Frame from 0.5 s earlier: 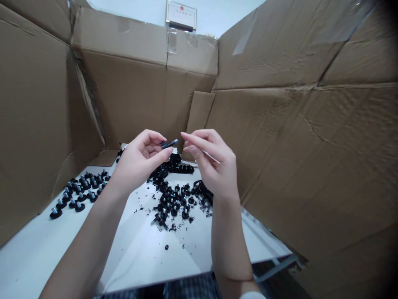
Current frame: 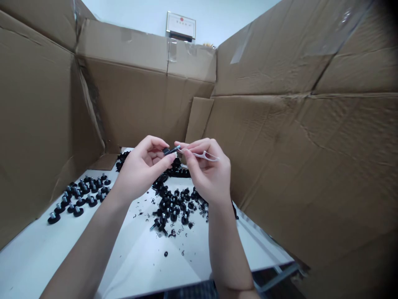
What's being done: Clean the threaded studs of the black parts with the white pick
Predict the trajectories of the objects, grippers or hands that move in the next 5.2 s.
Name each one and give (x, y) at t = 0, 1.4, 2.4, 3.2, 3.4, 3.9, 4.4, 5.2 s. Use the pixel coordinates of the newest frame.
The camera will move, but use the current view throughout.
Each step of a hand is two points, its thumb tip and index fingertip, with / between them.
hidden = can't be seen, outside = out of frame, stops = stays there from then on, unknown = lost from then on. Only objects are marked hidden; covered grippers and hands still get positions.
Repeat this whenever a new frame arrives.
white plastic pick: (199, 154) (197, 162) (197, 157) (198, 154) (197, 155) (200, 151) (202, 156) (203, 167)
black part with threaded stud: (171, 150) (170, 156) (166, 153) (167, 154) (167, 155) (168, 156) (168, 158) (168, 173)
left hand: (175, 154)/(167, 150) (174, 161)/(170, 156) (168, 153)/(171, 149) (170, 156)/(173, 154) (170, 156)/(173, 153) (171, 155)/(174, 155) (171, 157)/(175, 158) (171, 177)/(173, 161)
right hand: (186, 153)/(190, 159) (182, 160)/(177, 157) (183, 157)/(175, 152) (184, 153)/(180, 153) (182, 153)/(179, 154) (191, 151)/(185, 149) (192, 152)/(183, 148) (178, 171)/(182, 170)

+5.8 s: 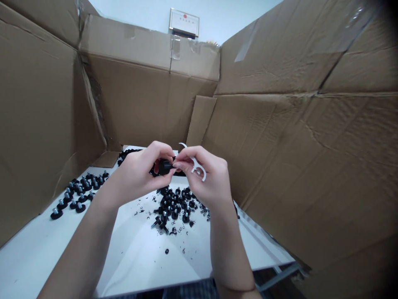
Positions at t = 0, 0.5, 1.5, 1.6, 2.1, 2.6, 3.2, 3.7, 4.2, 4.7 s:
white plastic pick: (195, 163) (206, 158) (205, 155) (204, 154) (204, 154) (205, 156) (211, 155) (202, 161) (184, 160) (197, 156)
black part with threaded stud: (165, 167) (165, 164) (168, 158) (168, 157) (169, 157) (171, 158) (170, 159) (164, 163) (158, 168) (175, 162)
left hand: (166, 170)/(170, 159) (170, 167)/(171, 163) (172, 160)/(171, 156) (173, 160)/(172, 157) (173, 159)/(174, 158) (178, 160)/(176, 159) (177, 160)/(176, 158) (169, 168)/(166, 154) unknown
right hand: (183, 163)/(177, 164) (188, 155)/(180, 152) (189, 157)/(184, 155) (188, 157)/(183, 156) (188, 155)/(184, 154) (190, 157)/(187, 154) (205, 151)/(192, 151) (175, 166)/(173, 162) (170, 163)/(171, 169) (178, 153)/(180, 162)

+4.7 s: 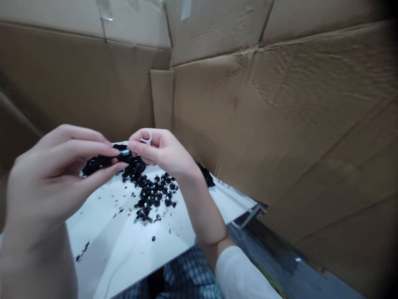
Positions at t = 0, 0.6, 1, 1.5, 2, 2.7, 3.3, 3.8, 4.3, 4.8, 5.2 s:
white plastic pick: (146, 140) (149, 129) (165, 122) (147, 130) (134, 142) (228, 116) (166, 131) (155, 143) (150, 135) (177, 121) (210, 115)
black part with threaded stud: (118, 154) (99, 135) (111, 145) (106, 138) (109, 144) (15, 131) (111, 145) (135, 162) (116, 136) (110, 141) (80, 141)
right hand: (115, 143)/(129, 152) (130, 126)/(136, 137) (152, 110)/(154, 123) (133, 122)/(132, 122) (107, 141)/(117, 147) (214, 104)/(208, 109) (144, 129)/(145, 125) (128, 153)/(142, 163) (130, 130)/(140, 147) (164, 114)/(166, 126) (202, 104)/(200, 115)

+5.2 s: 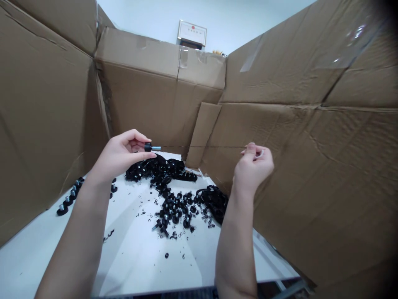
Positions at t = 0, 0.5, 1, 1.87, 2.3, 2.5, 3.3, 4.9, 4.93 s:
white plastic pick: (257, 154) (204, 153) (197, 160) (232, 154) (200, 167) (202, 168) (206, 167) (223, 154) (223, 153)
black part with threaded stud: (151, 147) (161, 148) (171, 150) (169, 157) (173, 163) (176, 162) (178, 159) hidden hidden
left hand: (157, 155)/(148, 146) (162, 149)/(159, 149) (179, 158)/(170, 148) (172, 154)/(166, 159) (176, 149)/(176, 168) (179, 148)/(182, 165) (176, 143)/(180, 159) (131, 157)/(129, 156) (130, 159)/(128, 158)
right hand: (251, 142)/(246, 151) (189, 148)/(189, 144) (187, 151)/(183, 158) (218, 143)/(215, 150) (177, 167)/(176, 150) (177, 163)/(175, 161) (185, 160)/(183, 166) (210, 150)/(211, 142) (211, 150)/(211, 142)

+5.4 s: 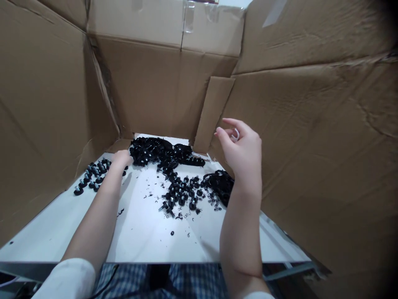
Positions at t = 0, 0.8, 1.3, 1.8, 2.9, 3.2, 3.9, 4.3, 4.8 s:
white plastic pick: (236, 135) (228, 138) (209, 145) (212, 149) (223, 139) (215, 138) (215, 136) (219, 131) (218, 151)
black part with threaded stud: hidden (178, 168) (179, 145) (187, 157) (183, 137) (181, 133) (182, 134) (188, 140) (185, 152)
left hand: (140, 156)/(137, 153) (183, 170)/(182, 167) (180, 150)/(179, 147) (180, 157)/(185, 161) (182, 144)/(183, 131) (185, 142)/(182, 129) (185, 143)/(183, 132) (189, 146)/(191, 137) (183, 156)/(194, 151)
right hand: (219, 130)/(220, 121) (211, 132)/(212, 123) (186, 144)/(184, 146) (191, 153)/(194, 160) (247, 121)/(212, 116) (203, 135)/(196, 136) (208, 128)/(200, 129) (234, 124)/(207, 125) (192, 146)/(191, 156)

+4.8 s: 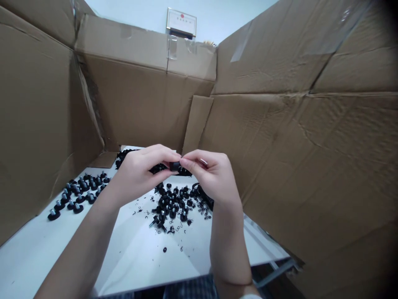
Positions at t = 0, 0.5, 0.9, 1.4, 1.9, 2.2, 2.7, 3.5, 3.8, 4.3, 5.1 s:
white plastic pick: (203, 163) (214, 153) (221, 147) (204, 152) (196, 150) (192, 150) (194, 150) (193, 151) (187, 150) (220, 146) (203, 164)
black part with threaded stud: (175, 165) (168, 143) (161, 142) (170, 147) (168, 148) (167, 147) (168, 149) (169, 151) (167, 149) (166, 149) (176, 157)
left hand: (173, 169)/(182, 164) (171, 151)/(164, 143) (165, 148)/(159, 139) (174, 153)/(170, 142) (172, 153)/(168, 142) (172, 153)/(168, 144) (174, 155)/(169, 145) (174, 157)/(169, 149) (172, 155)/(169, 147) (168, 152)/(168, 145) (177, 165)/(177, 152)
right hand: (180, 159)/(180, 168) (182, 146)/(184, 153) (208, 136)/(209, 151) (215, 138)/(192, 139) (188, 148)/(180, 151) (186, 148)/(177, 150) (187, 146)/(180, 150) (185, 148)/(177, 149) (181, 148)/(173, 151) (210, 139)/(208, 149) (179, 166)/(177, 159)

